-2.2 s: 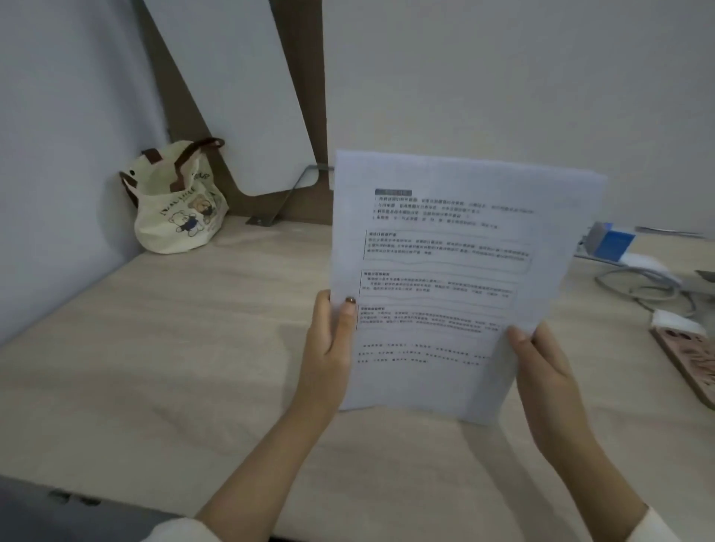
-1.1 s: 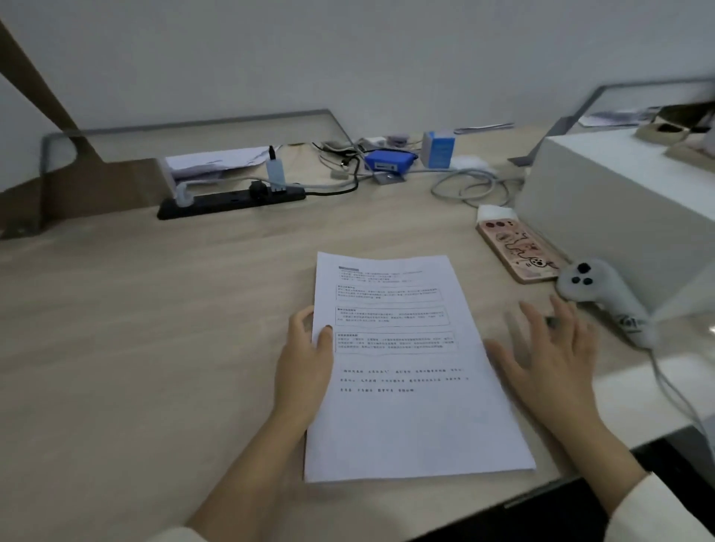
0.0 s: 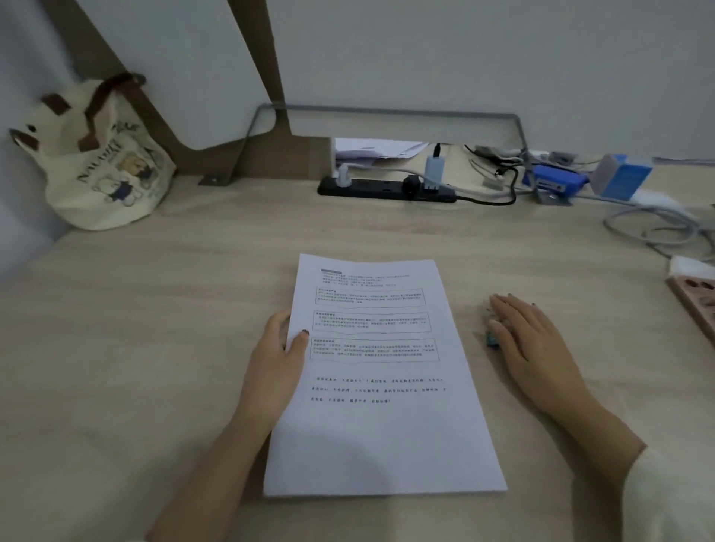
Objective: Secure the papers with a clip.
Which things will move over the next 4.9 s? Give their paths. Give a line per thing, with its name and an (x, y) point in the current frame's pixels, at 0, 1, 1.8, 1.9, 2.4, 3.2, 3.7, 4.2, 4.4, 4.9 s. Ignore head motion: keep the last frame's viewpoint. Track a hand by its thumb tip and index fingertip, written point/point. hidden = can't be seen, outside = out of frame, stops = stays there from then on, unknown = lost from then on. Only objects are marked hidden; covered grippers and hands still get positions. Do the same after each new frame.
stack of printed white papers: (377, 360) (377, 360) (377, 360) (377, 360) (377, 360) (384, 346) (387, 343) (391, 338) stops
yellow binder clip: hidden (463, 305) (385, 273) (386, 259) (370, 287) (371, 296) (373, 298) (349, 255) (342, 257) (347, 266)
left hand: (303, 330)/(301, 308) (299, 333)/(296, 318) (355, 265)/(362, 274) (330, 243)/(335, 244) (324, 281)/(297, 258) (311, 271)/(310, 275) (313, 262)/(320, 267) (316, 260)/(319, 266) (317, 259)/(322, 265) (319, 258)/(324, 261)
right hand: (490, 321)/(489, 298) (467, 303)/(455, 303) (376, 254)/(359, 271) (379, 236)/(363, 252) (359, 254)/(353, 272) (362, 265)/(354, 279) (364, 266)/(358, 280) (330, 229)/(333, 234) (317, 232)/(324, 237) (321, 239)/(323, 248)

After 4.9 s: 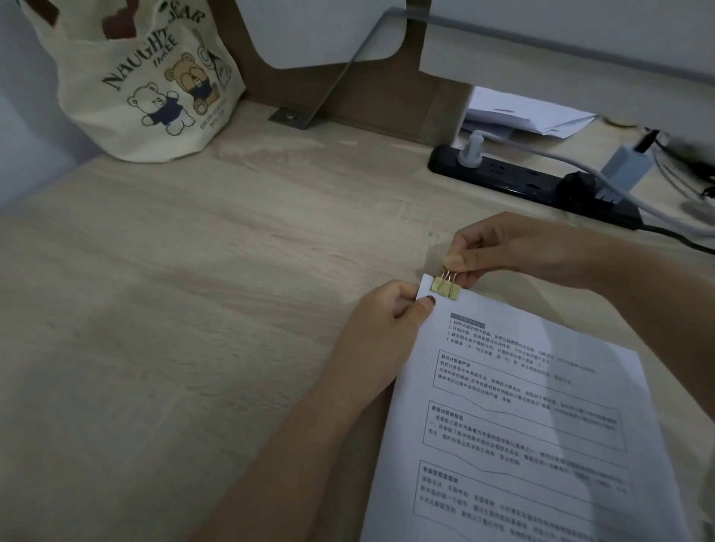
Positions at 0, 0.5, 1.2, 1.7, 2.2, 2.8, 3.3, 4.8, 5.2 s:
stack of printed white papers: (523, 456) (492, 433) (516, 508) (516, 508) (516, 508) (516, 508) (522, 523) (519, 528) outside
yellow binder clip: (446, 287) (425, 302) stops
yellow binder clip: hidden hidden hidden outside outside outside (611, 344) hidden hidden
left hand: (432, 295)/(440, 301) (417, 287)/(409, 279) (453, 350)/(428, 287) (522, 440)/(491, 353) outside (612, 376)/(579, 349) (510, 356)/(483, 341) (596, 372)/(570, 342) (666, 428)/(593, 402)
right hand: (446, 268)/(445, 282) (464, 261)/(448, 260) outside outside outside/(675, 486) (675, 355)/(603, 360) (583, 310)/(557, 318) (683, 396)/(667, 404) outside

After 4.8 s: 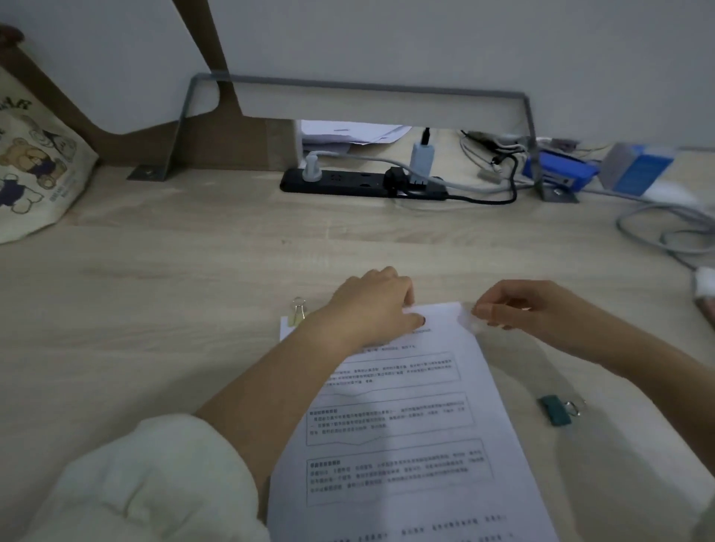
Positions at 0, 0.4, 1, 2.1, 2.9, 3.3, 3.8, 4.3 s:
stack of printed white papers: (397, 447) (404, 477) (422, 522) (417, 517) (403, 508) (392, 448) (231, 378) (116, 329)
yellow binder clip: (297, 317) (297, 317) (297, 317) (297, 317) (297, 317) (277, 319) (172, 264) (47, 232)
yellow binder clip: hidden hidden hidden hidden hidden hidden (242, 269) (117, 232)
teal binder clip: (554, 410) (571, 409) hidden (500, 359) (491, 351) (442, 270) (310, 268) (184, 233)
left hand: (425, 312)/(413, 297) (476, 336)/(436, 336) (514, 372)/(512, 359) (486, 363)/(470, 367) (467, 344)/(465, 349) (406, 261)/(416, 259) (197, 415)/(181, 360) (62, 365)/(49, 320)
right hand: (475, 309)/(469, 318) (561, 387)/(577, 402) (493, 342)/(492, 331) (497, 333)/(493, 352) (492, 326)/(466, 341) (483, 448)/(453, 414) (299, 358)/(314, 323) (156, 355)/(182, 300)

